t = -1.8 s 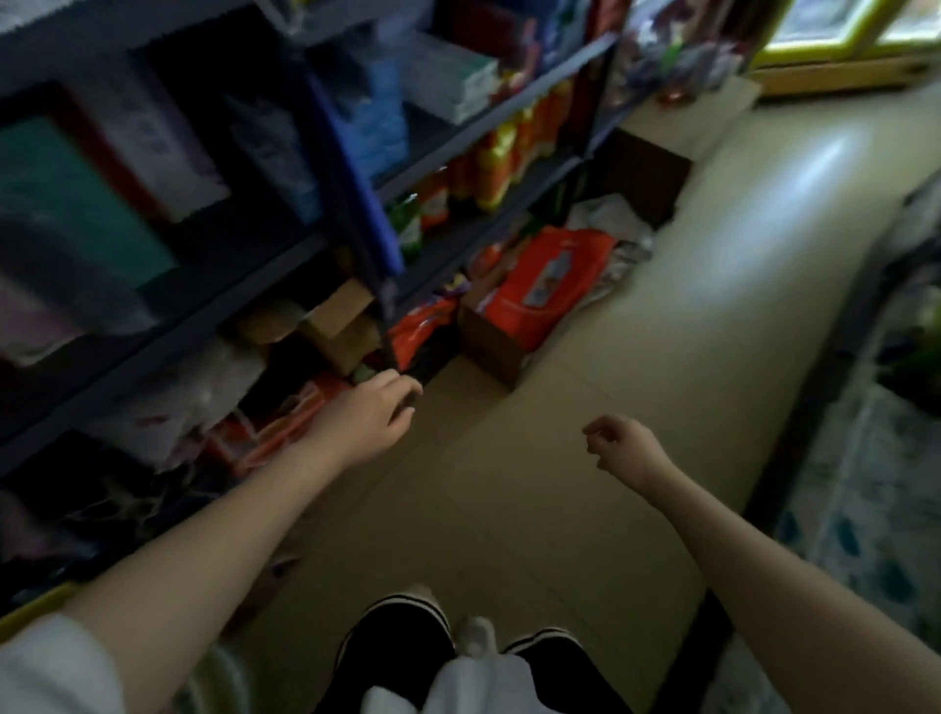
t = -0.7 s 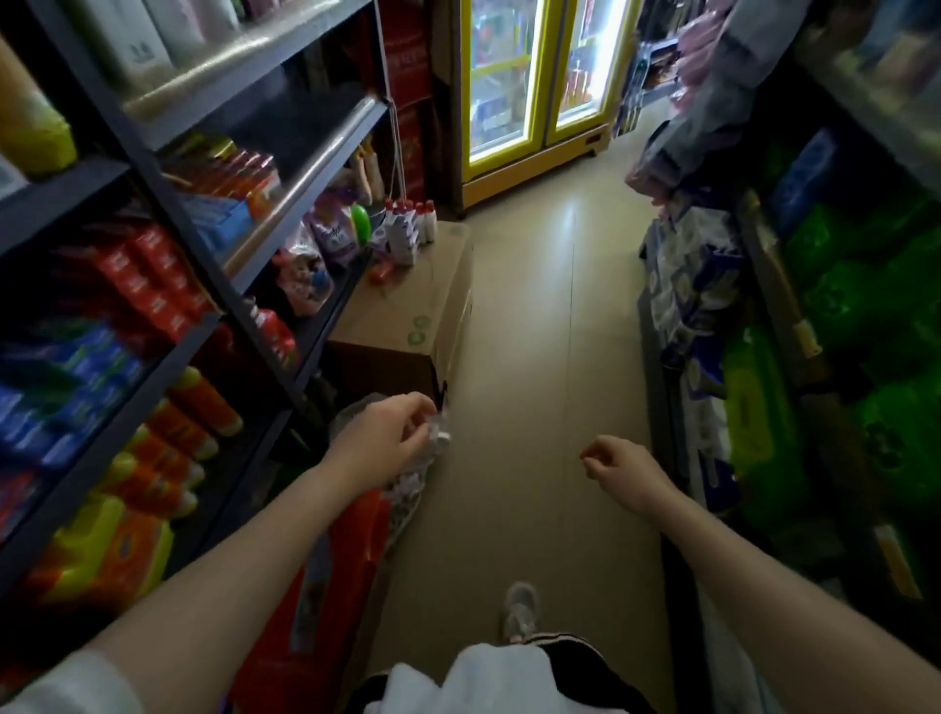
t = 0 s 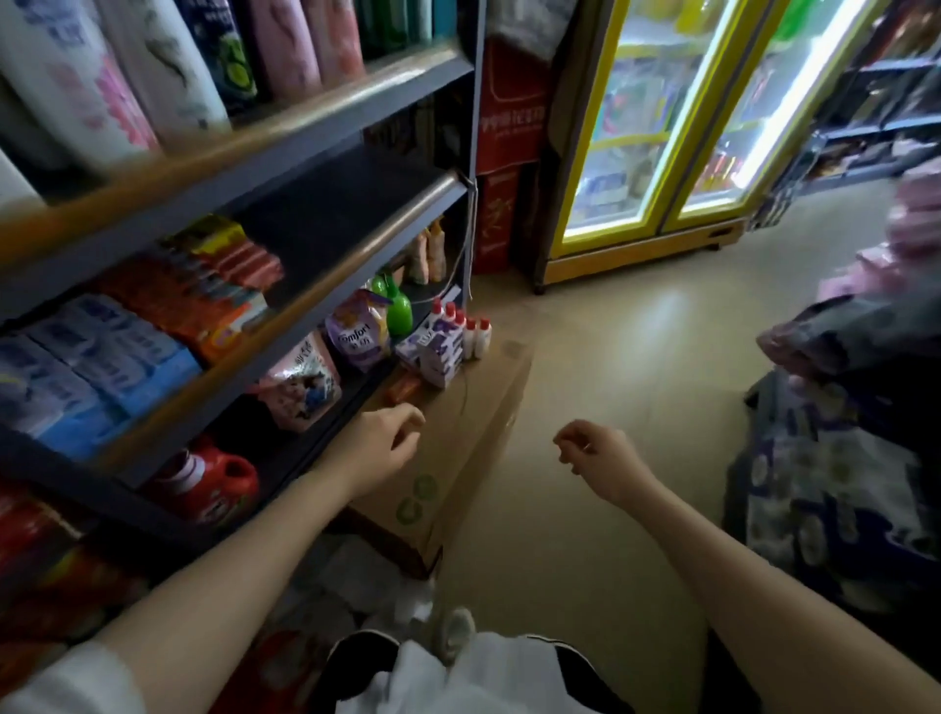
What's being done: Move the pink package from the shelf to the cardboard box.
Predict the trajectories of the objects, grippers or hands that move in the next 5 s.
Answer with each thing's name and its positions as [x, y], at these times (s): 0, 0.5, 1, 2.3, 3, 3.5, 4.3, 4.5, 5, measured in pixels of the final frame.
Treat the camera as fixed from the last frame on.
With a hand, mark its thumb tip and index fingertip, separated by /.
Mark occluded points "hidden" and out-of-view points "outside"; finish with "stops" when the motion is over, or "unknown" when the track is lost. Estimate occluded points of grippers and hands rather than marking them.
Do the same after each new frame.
pink soap package: [262, 275] [262, 275] [262, 275] [357, 286] [406, 326] [423, 402] [424, 392] stops
pink soap package: [246, 262] [246, 262] [246, 262] [246, 262] [246, 262] [246, 262] [246, 262] [246, 266] [268, 260]
left hand: [418, 431]/[423, 419] [344, 305]/[344, 303] [283, 326]/[230, 291] [326, 282]/[330, 288] [405, 343]/[387, 332] [419, 407]/[409, 417] [295, 335]/[243, 296] [278, 337]/[228, 298] [286, 281]/[232, 258]
right hand: [565, 443]/[555, 443] [446, 296]/[446, 302] [314, 264]/[302, 264] [354, 279]/[349, 287] [422, 325]/[397, 320] [412, 342]/[407, 347] [297, 258]/[282, 257] [261, 268]/[241, 250] [280, 274]/[261, 253]

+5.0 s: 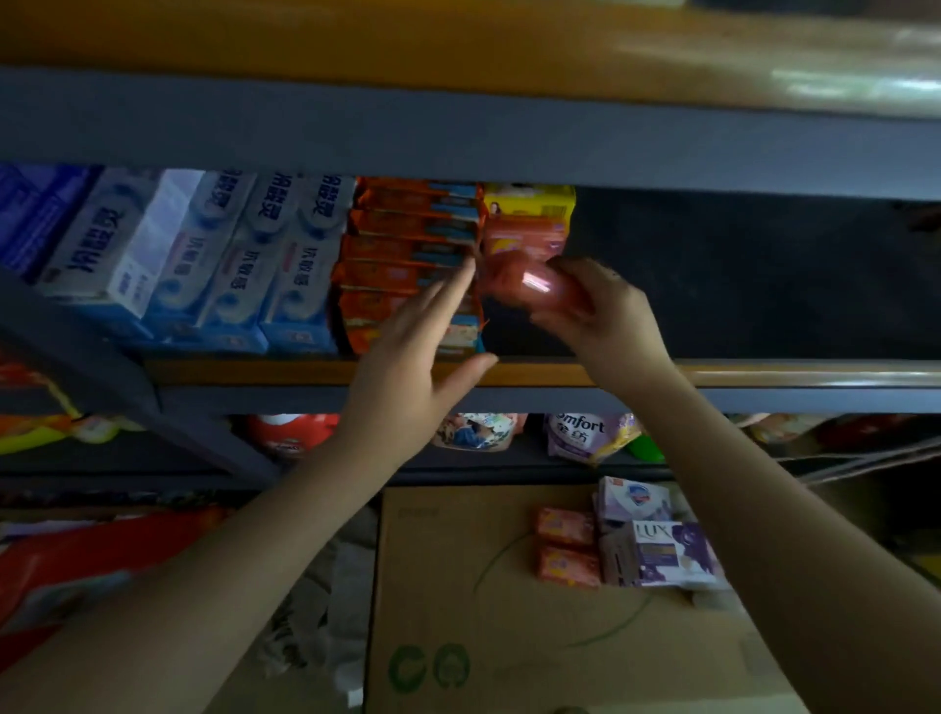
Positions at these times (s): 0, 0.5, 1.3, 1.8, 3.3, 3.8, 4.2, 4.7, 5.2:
pink soap package: [535, 284] [587, 432] [647, 530] [625, 561] [582, 607] stops
pink soap package: [525, 236] [525, 236] [525, 236] [525, 236] [525, 236] [520, 240] [516, 259] [596, 424] [728, 631]
left hand: [505, 353]/[471, 257] [567, 452]/[562, 394] [612, 484]/[617, 522] [594, 569]/[599, 545] [506, 421]/[500, 376] [471, 378]/[461, 252] [479, 373]/[468, 251] [572, 457]/[568, 356] [751, 670]/[757, 613]
right hand: [532, 314]/[540, 265] [582, 461]/[593, 414] [684, 514]/[687, 543] [649, 601]/[649, 540] [621, 433]/[614, 427] [534, 264]/[541, 214] [558, 281]/[541, 239] [609, 449]/[615, 399] [746, 683]/[756, 625]

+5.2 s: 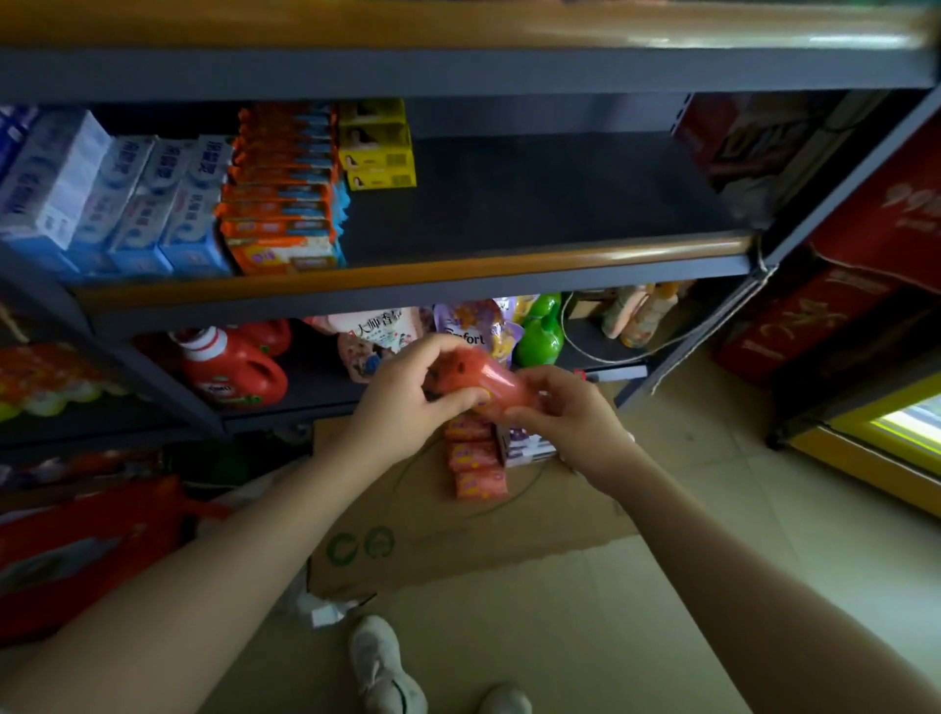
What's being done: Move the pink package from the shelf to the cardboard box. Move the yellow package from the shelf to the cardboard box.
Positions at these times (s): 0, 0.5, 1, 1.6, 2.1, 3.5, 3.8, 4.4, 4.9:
pink soap package: [482, 383] [536, 436] [557, 461] [505, 501] [469, 465] hidden hidden [471, 459] [471, 459]
yellow soap package: [375, 147] [375, 147] [375, 147] [375, 147] hidden [364, 157] [371, 172] [455, 288] [537, 398]
left hand: [485, 392]/[476, 351] [496, 421]/[508, 425] [535, 438]/[530, 455] [498, 515]/[494, 480] [461, 474]/[453, 452] [336, 240]/[311, 208] [334, 240]/[311, 209] [436, 276]/[427, 269] [540, 394]/[523, 367]
right hand: [499, 415]/[505, 382] [569, 444]/[571, 416] [594, 442]/[588, 454] [574, 482]/[573, 467] [521, 474]/[516, 468] [388, 172]/[381, 126] [383, 202]/[406, 145] [442, 346]/[464, 263] [552, 424]/[541, 405]

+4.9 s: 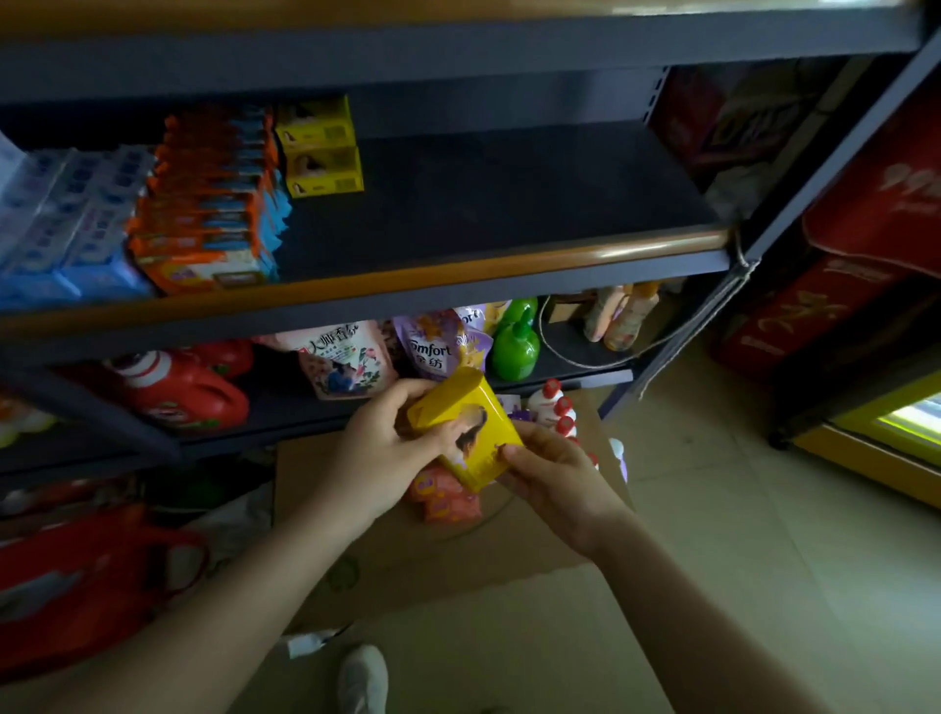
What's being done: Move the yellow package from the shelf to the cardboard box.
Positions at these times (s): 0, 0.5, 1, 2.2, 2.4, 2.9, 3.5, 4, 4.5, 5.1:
yellow soap package: [466, 428] [511, 456] [536, 498] [507, 517] [518, 509] [519, 503] [522, 511] stops
yellow soap package: [324, 172] [324, 172] [324, 172] [324, 172] [324, 172] [324, 172] [324, 172] [328, 174] [341, 196] [321, 195]
left hand: [473, 422]/[457, 390] [482, 464]/[487, 429] [512, 478]/[525, 503] [504, 544]/[501, 514] [516, 536]/[509, 510] [499, 511]/[503, 500] [286, 313]/[279, 252] [296, 275]/[252, 200] [293, 272]/[246, 218] [286, 269]/[246, 218]
right hand: [498, 451]/[489, 429] [544, 498]/[556, 452] [581, 471]/[573, 463] [551, 542]/[545, 527] [560, 527]/[554, 520] [551, 510]/[543, 504] [376, 325]/[363, 327] [329, 204]/[325, 171] [320, 220]/[315, 187] [301, 263]/[293, 181]

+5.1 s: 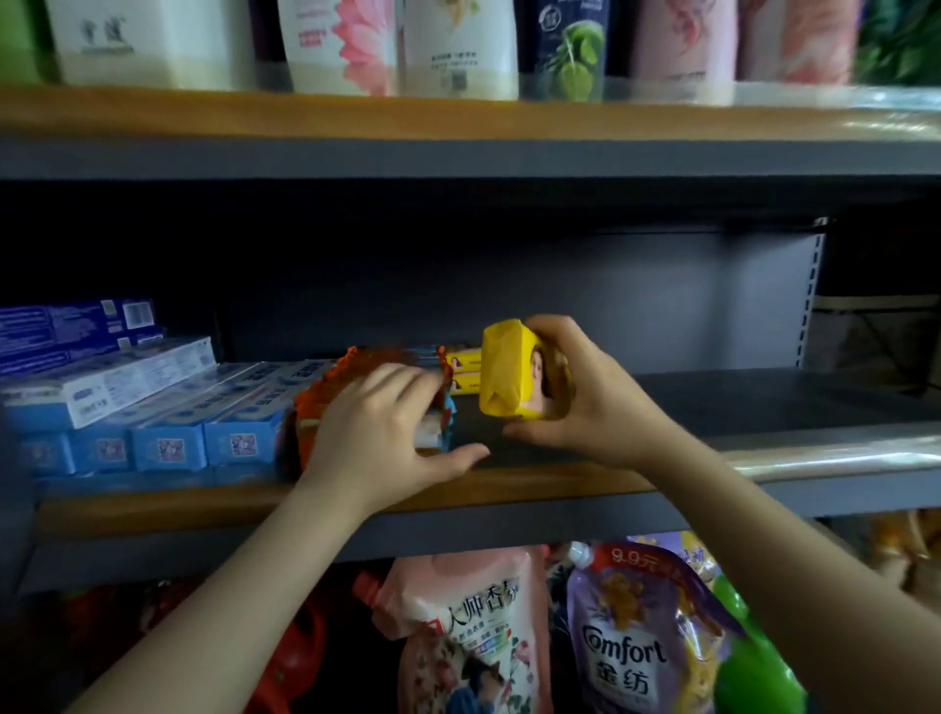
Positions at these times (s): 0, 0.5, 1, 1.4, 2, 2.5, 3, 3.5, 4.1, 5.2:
yellow soap package: [520, 369] [562, 432] [622, 484] [664, 552] outside outside outside outside stops
yellow soap package: [465, 361] [465, 361] [465, 361] [465, 361] [465, 361] [465, 361] [465, 361] [465, 361] [481, 360] [511, 356]
left hand: [486, 433]/[437, 384] [543, 453]/[517, 403] [558, 500]/[540, 449] [575, 534]/[624, 533] outside outside outside [580, 555]/[577, 519] [445, 446]/[414, 413] [430, 431]/[418, 399]
right hand: [501, 431]/[513, 329] [573, 456]/[615, 344] [654, 474]/[659, 394] [686, 505]/[667, 450] outside/[789, 705] outside outside [679, 544]/[664, 540] [489, 382]/[489, 346] [513, 412]/[507, 316]

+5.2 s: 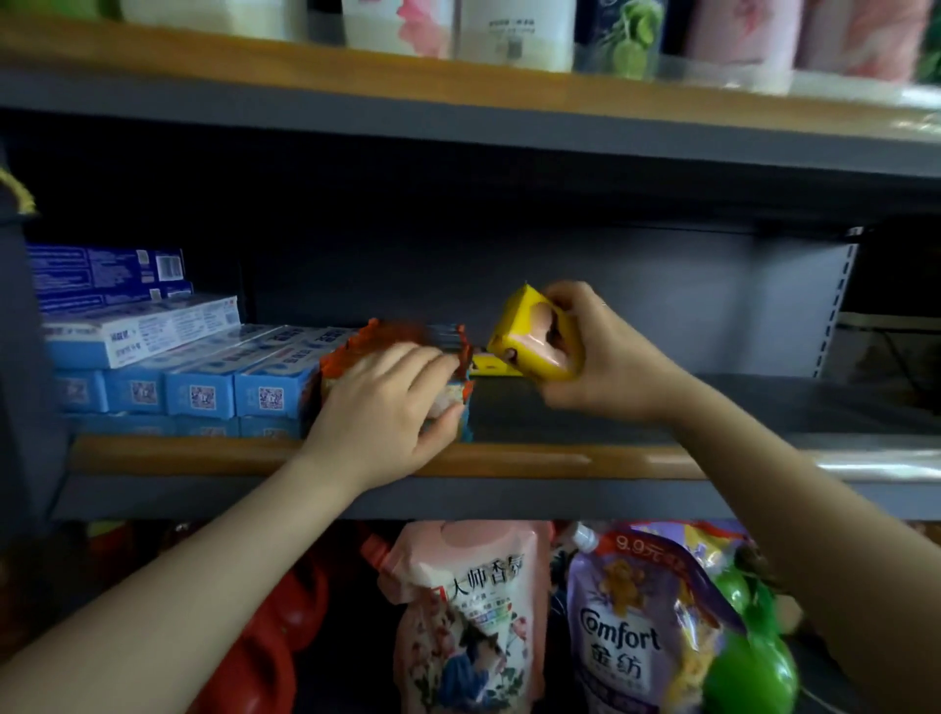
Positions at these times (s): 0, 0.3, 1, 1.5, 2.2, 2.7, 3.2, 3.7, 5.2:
yellow soap package: [535, 336] [617, 472] [623, 587] outside outside outside outside hidden hidden
yellow soap package: [494, 365] [494, 365] [494, 365] [494, 365] [494, 365] [494, 365] [494, 365] [494, 365] [530, 396]
left hand: [453, 401]/[440, 370] [582, 484]/[561, 365] [602, 549]/[615, 575] outside/[705, 696] outside outside outside [530, 439]/[520, 398] [465, 400]/[447, 378]
right hand: [534, 390]/[536, 295] [617, 523]/[575, 397] [743, 552]/[682, 555] outside/[770, 690] outside outside outside [647, 469]/[633, 445] [515, 404]/[528, 390]

